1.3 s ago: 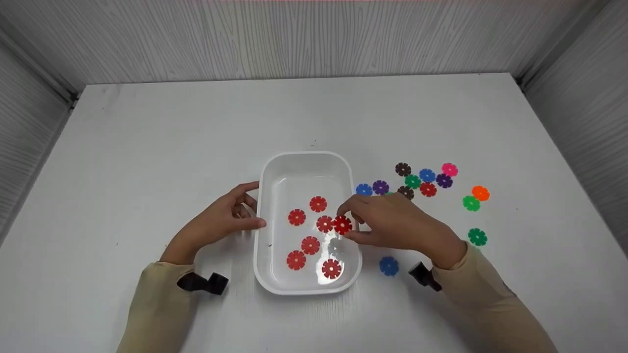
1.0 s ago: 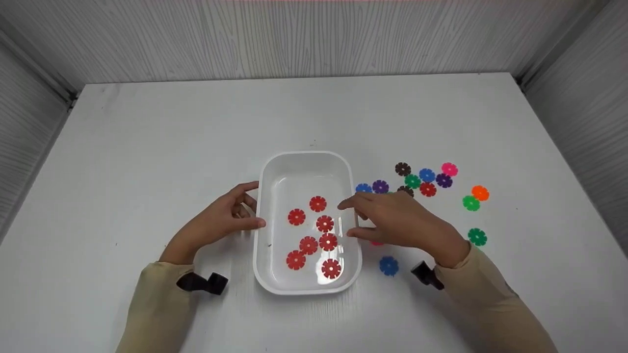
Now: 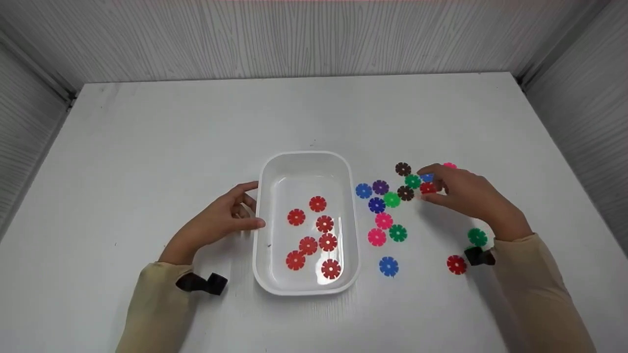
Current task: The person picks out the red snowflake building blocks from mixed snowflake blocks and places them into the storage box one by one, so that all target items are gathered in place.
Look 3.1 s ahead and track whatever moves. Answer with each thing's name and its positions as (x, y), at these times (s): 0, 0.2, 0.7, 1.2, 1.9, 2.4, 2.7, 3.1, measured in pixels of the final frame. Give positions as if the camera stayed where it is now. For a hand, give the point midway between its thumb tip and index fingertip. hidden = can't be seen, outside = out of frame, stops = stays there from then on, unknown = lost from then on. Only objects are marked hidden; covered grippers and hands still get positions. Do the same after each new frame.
red snowflake block: (428, 188) (428, 188) (428, 189) (431, 193) (431, 195) (407, 190) (387, 192) (357, 204)
right hand: (417, 185) (422, 185) (424, 190) (427, 194) (428, 195) (407, 191) (385, 193) (358, 203)

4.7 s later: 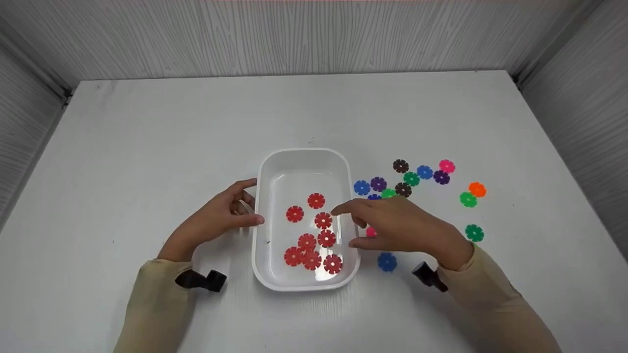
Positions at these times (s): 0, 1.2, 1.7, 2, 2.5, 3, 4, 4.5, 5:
red snowflake block: hidden (453, 260) (451, 256) (445, 254) (439, 246) (439, 246) (423, 225) (388, 212) (336, 210)
right hand: (339, 227) (443, 251) (449, 255) (444, 251) (434, 246) (437, 247) (422, 226) (387, 213) (337, 209)

